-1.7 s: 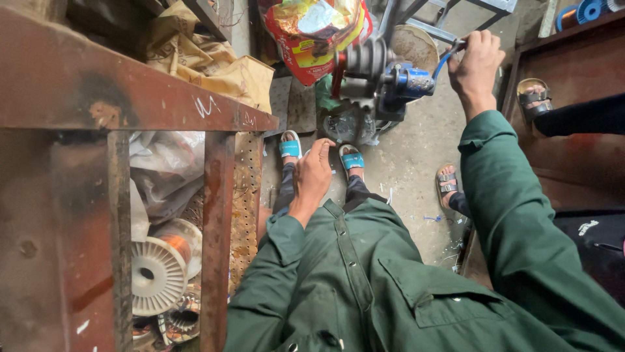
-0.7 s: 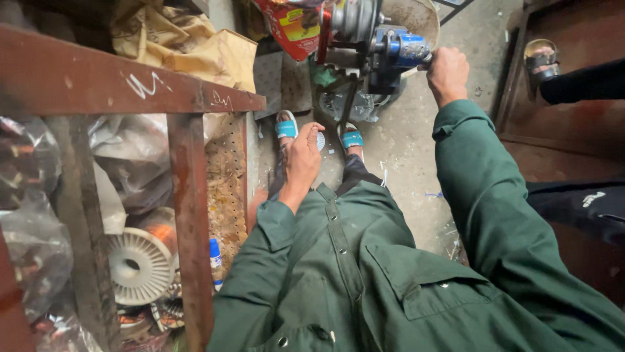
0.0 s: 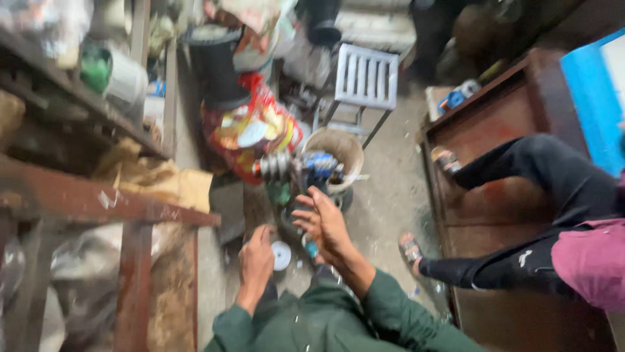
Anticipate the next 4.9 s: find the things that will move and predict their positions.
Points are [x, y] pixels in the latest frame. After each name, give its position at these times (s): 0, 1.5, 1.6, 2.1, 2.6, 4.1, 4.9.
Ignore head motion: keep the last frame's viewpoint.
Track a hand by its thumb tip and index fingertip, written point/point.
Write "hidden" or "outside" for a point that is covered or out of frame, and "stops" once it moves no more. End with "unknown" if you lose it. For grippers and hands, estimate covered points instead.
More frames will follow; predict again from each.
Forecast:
left hand: [265, 232]/[270, 228] [272, 250]/[272, 247] [272, 248]/[273, 243] [274, 239]/[265, 229] [260, 279]/[258, 273] [194, 281]/[169, 274] [197, 271]/[184, 262]
right hand: [318, 197]/[310, 191] [288, 202]/[273, 199] [288, 204]/[274, 200] [287, 207]/[271, 206] [288, 204]/[270, 208] [286, 201]/[268, 207] [287, 201]/[273, 209]

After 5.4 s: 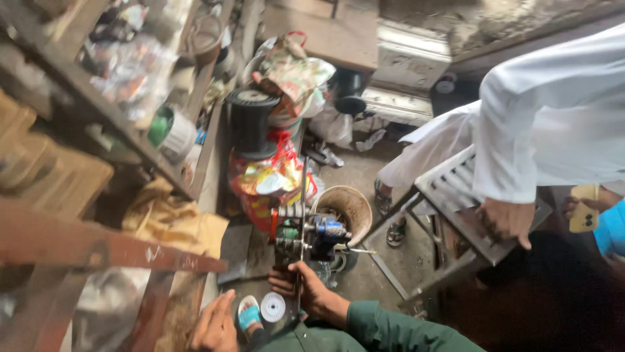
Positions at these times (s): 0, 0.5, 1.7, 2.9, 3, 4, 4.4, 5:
left hand: [226, 299]/[228, 291] [262, 260]/[265, 250] [259, 221]/[264, 217] [268, 223]/[269, 218] [266, 225]/[268, 220] [270, 227]/[264, 221] [270, 229]/[271, 225] [269, 228]/[266, 223]
right hand: [292, 266]/[276, 270] [292, 265]/[277, 269] [291, 263]/[272, 272] [289, 264]/[272, 271] [289, 264]/[272, 271] [291, 260]/[304, 265] [285, 228]/[276, 220] [279, 231]/[279, 226]

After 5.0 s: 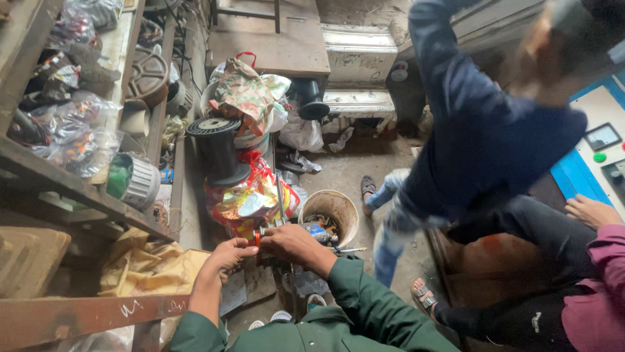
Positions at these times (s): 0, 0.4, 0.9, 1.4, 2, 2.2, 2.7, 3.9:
right hand: [264, 250]/[263, 246] [259, 257]/[267, 252] [261, 255]/[263, 266] [269, 271]/[265, 259] [262, 264]/[262, 255] [261, 258]/[264, 257] [268, 266]/[269, 256] [263, 252]/[265, 259]

